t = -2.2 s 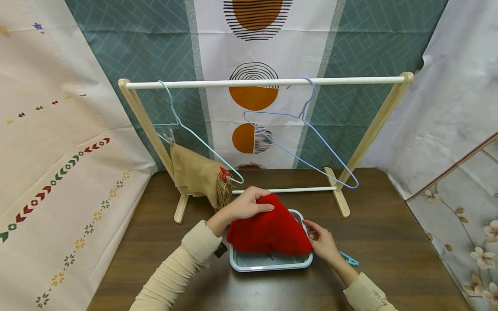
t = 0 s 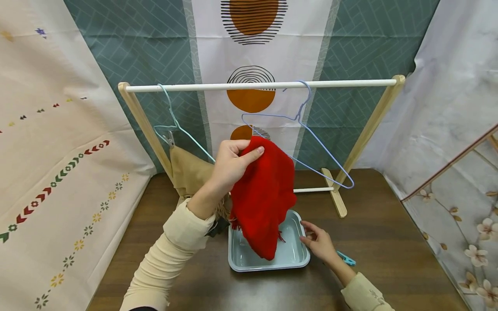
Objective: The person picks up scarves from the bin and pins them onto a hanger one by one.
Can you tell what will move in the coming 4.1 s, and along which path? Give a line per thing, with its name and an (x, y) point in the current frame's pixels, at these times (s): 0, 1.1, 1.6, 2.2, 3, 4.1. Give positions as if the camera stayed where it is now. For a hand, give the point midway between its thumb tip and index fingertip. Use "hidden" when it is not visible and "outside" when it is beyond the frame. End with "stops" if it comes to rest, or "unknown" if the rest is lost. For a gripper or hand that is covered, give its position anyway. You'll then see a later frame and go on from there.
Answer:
red scarf: (263, 195) (259, 204) (258, 204) (256, 201) (260, 190) (285, 185)
lavender-blue wire hanger: (299, 138) (299, 138) (297, 139) (310, 141) (300, 150) (286, 169)
left hand: (262, 150) (260, 163) (260, 163) (259, 159) (254, 144) (277, 124)
right hand: (298, 231) (334, 170) (319, 162) (330, 166) (337, 175) (328, 205)

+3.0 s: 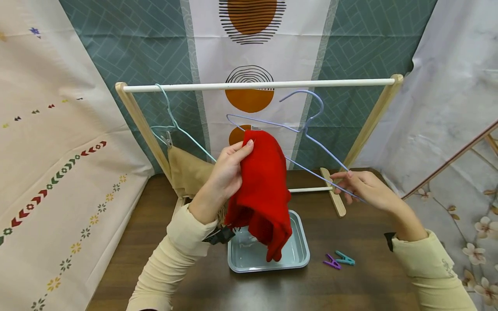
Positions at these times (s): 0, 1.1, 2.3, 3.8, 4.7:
red scarf: (261, 190) (284, 185) (272, 204) (278, 201) (276, 197)
lavender-blue wire hanger: (300, 149) (286, 168) (289, 159) (293, 161) (300, 161)
left hand: (253, 144) (276, 124) (301, 193) (268, 168) (253, 158)
right hand: (337, 175) (328, 204) (327, 199) (335, 199) (340, 203)

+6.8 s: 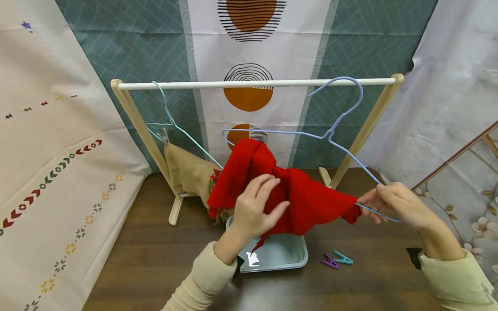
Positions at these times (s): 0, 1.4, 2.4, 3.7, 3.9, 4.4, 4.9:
red scarf: (280, 192) (258, 192) (298, 190) (305, 204) (302, 205) (300, 212) (296, 216)
lavender-blue wire hanger: (321, 155) (291, 163) (324, 139) (318, 143) (313, 147) (306, 153) (297, 159)
left hand: (280, 190) (296, 158) (246, 149) (244, 177) (276, 179) (318, 185) (313, 193)
right hand: (366, 197) (337, 203) (368, 183) (374, 181) (369, 182) (364, 185) (351, 184)

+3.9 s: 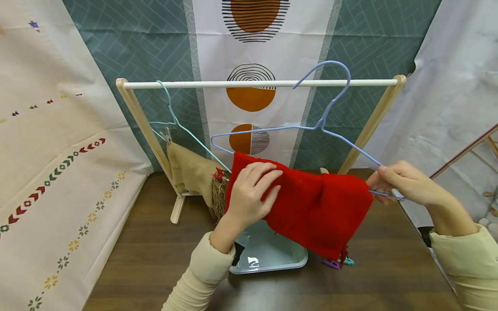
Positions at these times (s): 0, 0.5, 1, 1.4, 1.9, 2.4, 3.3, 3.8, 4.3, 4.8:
red scarf: (305, 204) (302, 211) (298, 215) (288, 210) (283, 207) (287, 210) (288, 196) (289, 196) (292, 200) (294, 207)
lavender-blue wire hanger: (315, 147) (308, 152) (300, 158) (300, 157) (299, 158) (299, 157) (315, 147) (319, 142) (315, 147) (314, 155)
left hand: (279, 178) (321, 184) (315, 193) (302, 189) (292, 187) (304, 185) (235, 163) (238, 178) (224, 154) (252, 147)
right hand: (371, 182) (366, 185) (354, 183) (355, 186) (356, 187) (350, 184) (366, 176) (371, 176) (371, 180) (369, 184)

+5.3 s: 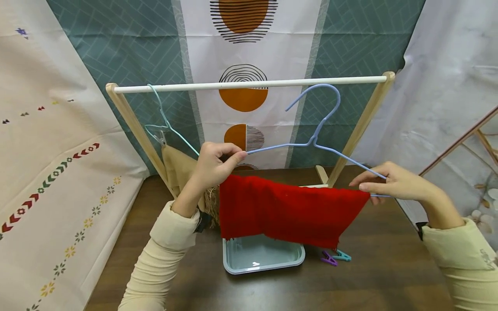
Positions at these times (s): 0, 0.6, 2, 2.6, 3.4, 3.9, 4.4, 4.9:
red scarf: (286, 211) (285, 213) (283, 197) (282, 199) (283, 201) stops
lavender-blue wire hanger: (307, 160) (308, 163) (291, 139) (290, 141) (292, 144) (293, 147) stops
teal clothespin: (342, 256) (342, 256) (342, 256) (342, 256) (343, 254) (344, 244) (351, 214) (357, 195)
left hand: (242, 158) (240, 158) (225, 143) (224, 145) (229, 149) (229, 151) stops
right hand: (355, 191) (358, 201) (353, 231) (336, 253) (333, 254) (339, 243) (349, 217) (359, 194)

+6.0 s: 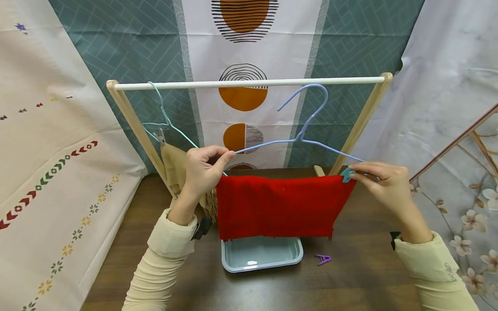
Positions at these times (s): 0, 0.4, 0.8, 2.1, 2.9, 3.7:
teal clothespin: (347, 175) (347, 169) (350, 168) (350, 163) stops
purple clothespin: (324, 259) (324, 259) (324, 259) (324, 259) (322, 258) (318, 249)
right hand: (348, 172) (348, 165) (358, 164) (334, 236) (315, 262) (312, 251)

